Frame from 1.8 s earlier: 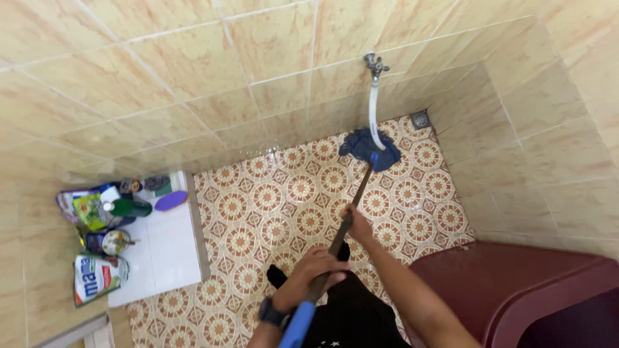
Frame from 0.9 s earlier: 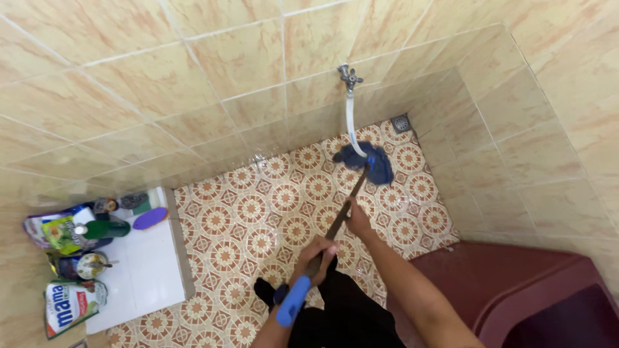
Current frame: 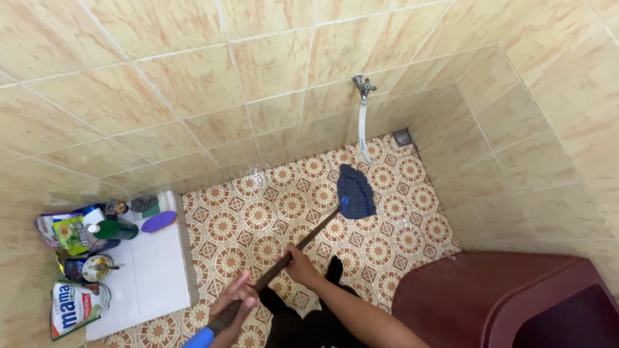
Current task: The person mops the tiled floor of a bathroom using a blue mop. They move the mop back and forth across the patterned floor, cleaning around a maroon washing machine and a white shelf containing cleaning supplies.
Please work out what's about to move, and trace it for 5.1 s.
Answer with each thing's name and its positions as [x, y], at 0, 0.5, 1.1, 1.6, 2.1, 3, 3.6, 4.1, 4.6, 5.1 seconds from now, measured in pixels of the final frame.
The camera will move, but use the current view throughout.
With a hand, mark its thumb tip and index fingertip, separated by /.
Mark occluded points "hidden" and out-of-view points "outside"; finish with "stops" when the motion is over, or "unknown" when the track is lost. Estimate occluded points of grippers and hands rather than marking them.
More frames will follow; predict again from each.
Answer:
blue mop with long brown handle: [299, 246] [354, 205] [381, 210] [313, 245] [371, 218] [373, 245] [348, 248] [424, 220] [412, 250] [353, 275]
left hand: [254, 298]/[250, 274] [337, 235]/[340, 229] [370, 249]/[375, 244] [278, 286]/[284, 282] [358, 248]/[363, 243] [350, 293]/[357, 292] [322, 290]/[328, 286] [421, 257]/[425, 255] [396, 297]/[403, 300] [319, 314]/[327, 298]
right hand: [277, 259]/[286, 258] [337, 215]/[341, 208] [364, 220]/[368, 211] [298, 248]/[306, 248] [355, 226]/[357, 223] [353, 246]/[360, 243] [326, 255]/[331, 254] [399, 229]/[401, 226] [388, 249]/[391, 243] [331, 271]/[336, 269]

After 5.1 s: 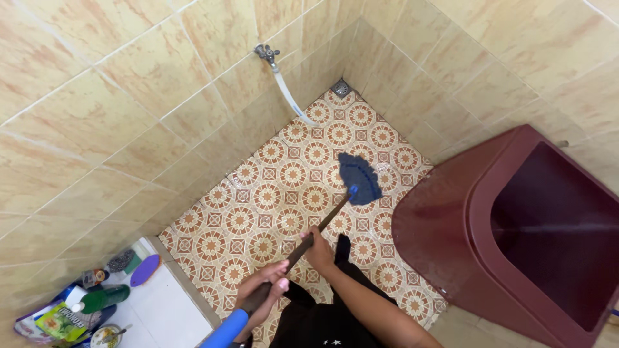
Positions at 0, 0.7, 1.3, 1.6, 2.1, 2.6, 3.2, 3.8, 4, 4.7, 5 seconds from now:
blue mop with long brown handle: [315, 233] [399, 183] [369, 216] [340, 250] [387, 216] [409, 208] [359, 243] [388, 220] [405, 194] [358, 235] [320, 260]
left hand: [283, 282]/[284, 264] [408, 214]/[414, 210] [357, 276]/[364, 268] [311, 311]/[319, 302] [381, 268]/[390, 263] [414, 250]/[421, 248] [349, 306]/[357, 301] [397, 272]/[402, 269] [415, 241]/[418, 240] [360, 297]/[362, 295] [318, 333]/[321, 323]
right hand: [304, 239]/[307, 235] [387, 193]/[390, 182] [354, 222]/[354, 211] [332, 257]/[330, 250] [372, 223]/[374, 219] [399, 215]/[400, 194] [345, 247]/[349, 244] [375, 226]/[374, 221] [392, 207]/[392, 189] [349, 228]/[352, 219] [323, 255]/[321, 249]

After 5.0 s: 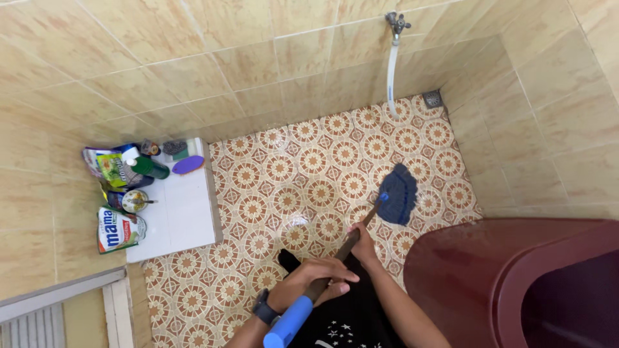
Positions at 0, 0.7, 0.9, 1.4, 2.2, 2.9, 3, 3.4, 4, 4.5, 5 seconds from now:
blue mop with long brown handle: [357, 233] [427, 179] [440, 181] [395, 201] [420, 172] [391, 184] [372, 189] [345, 189] [406, 139] [382, 167] [338, 192]
left hand: [347, 288]/[355, 281] [428, 196]/[432, 192] [441, 199]/[447, 196] [390, 239]/[401, 234] [415, 206]/[423, 202] [379, 212]/[388, 208] [364, 218]/[372, 213] [334, 218]/[335, 212] [405, 166]/[411, 159] [360, 207]/[365, 200] [327, 232]/[328, 226]
right hand: [349, 233]/[351, 227] [413, 185]/[426, 170] [422, 184]/[434, 167] [379, 200]/[381, 195] [401, 180]/[412, 164] [375, 183]/[378, 174] [358, 191]/[359, 181] [335, 202]/[336, 197] [397, 154]/[404, 132] [374, 182]/[376, 160] [326, 212]/[326, 197]

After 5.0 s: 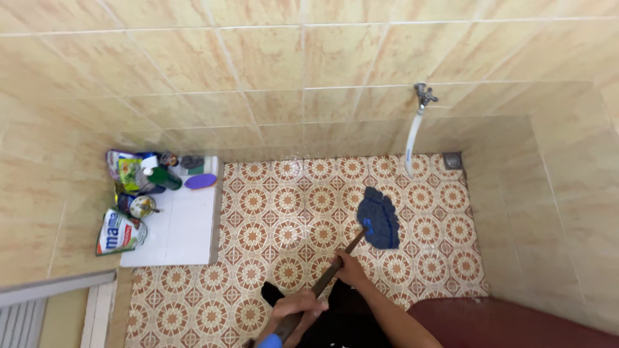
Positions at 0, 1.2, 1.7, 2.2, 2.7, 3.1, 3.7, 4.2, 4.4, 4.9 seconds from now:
blue mop with long brown handle: [342, 257] [319, 261] [297, 268] [340, 234] [265, 268] [196, 296] [265, 230] [244, 236] [205, 251] [150, 274]
left hand: [323, 308]/[325, 303] [285, 321]/[289, 317] [264, 323]/[262, 315] [328, 280]/[332, 276] [219, 336]/[220, 330] outside [235, 280]/[235, 278] [191, 296]/[193, 289] [138, 324]/[138, 321] outside/[47, 343]
right hand: [328, 267]/[331, 251] [314, 264]/[317, 254] [293, 270]/[299, 268] [339, 241]/[342, 215] [268, 265]/[274, 256] [214, 300]/[219, 296] [275, 230]/[274, 215] [257, 236]/[259, 223] [222, 252]/[221, 243] [180, 278]/[182, 274]

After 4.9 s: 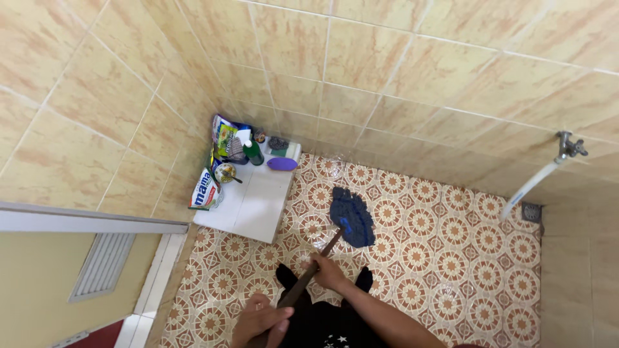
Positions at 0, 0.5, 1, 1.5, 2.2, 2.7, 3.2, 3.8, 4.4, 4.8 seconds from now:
blue mop with long brown handle: [317, 262] [351, 231] [310, 259] [286, 275] [305, 244] [250, 273] [260, 259] [274, 249] [312, 245] [329, 231]
left hand: [286, 317]/[288, 311] [333, 290]/[337, 290] [286, 345]/[290, 341] outside [281, 318]/[285, 314] outside [230, 338]/[224, 333] [221, 324]/[220, 314] [284, 308]/[286, 308] [309, 305]/[309, 301]
right hand: [311, 268]/[313, 265] [342, 232]/[348, 217] [305, 269]/[307, 261] [279, 285]/[283, 278] [300, 244]/[308, 241] [249, 284]/[254, 282] [263, 266]/[263, 259] [268, 259]/[269, 252] [306, 244]/[307, 242] [319, 232]/[322, 224]

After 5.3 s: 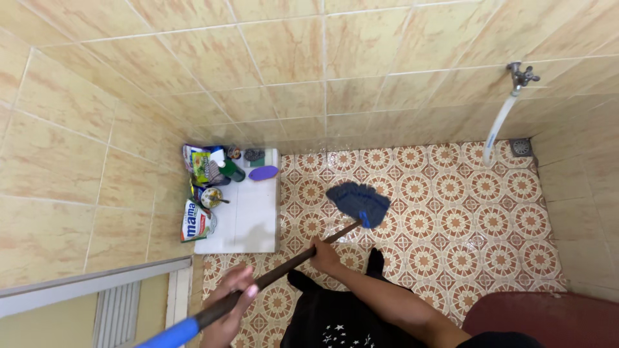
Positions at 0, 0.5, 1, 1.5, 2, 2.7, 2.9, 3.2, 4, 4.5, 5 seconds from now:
blue mop with long brown handle: [315, 249] [377, 221] [360, 251] [365, 273] [433, 225] [384, 255] [390, 259] [423, 247] [429, 244] [423, 261] [569, 201]
left hand: [256, 288]/[251, 266] [374, 279]/[378, 271] [335, 316]/[331, 298] [346, 343]/[349, 334] [436, 274]/[442, 270] [353, 296]/[357, 282] [367, 290]/[365, 289] [419, 284]/[421, 276] [411, 293]/[420, 290] [430, 321]/[415, 329] [584, 209]/[589, 180]
right hand: [311, 252]/[311, 245] [364, 222]/[367, 216] [350, 246]/[354, 241] [348, 269]/[352, 264] [420, 219]/[421, 212] [363, 252]/[369, 249] [364, 253]/[369, 252] [397, 245]/[403, 240] [407, 247]/[410, 240] [421, 246]/[411, 233] [508, 267]/[536, 233]

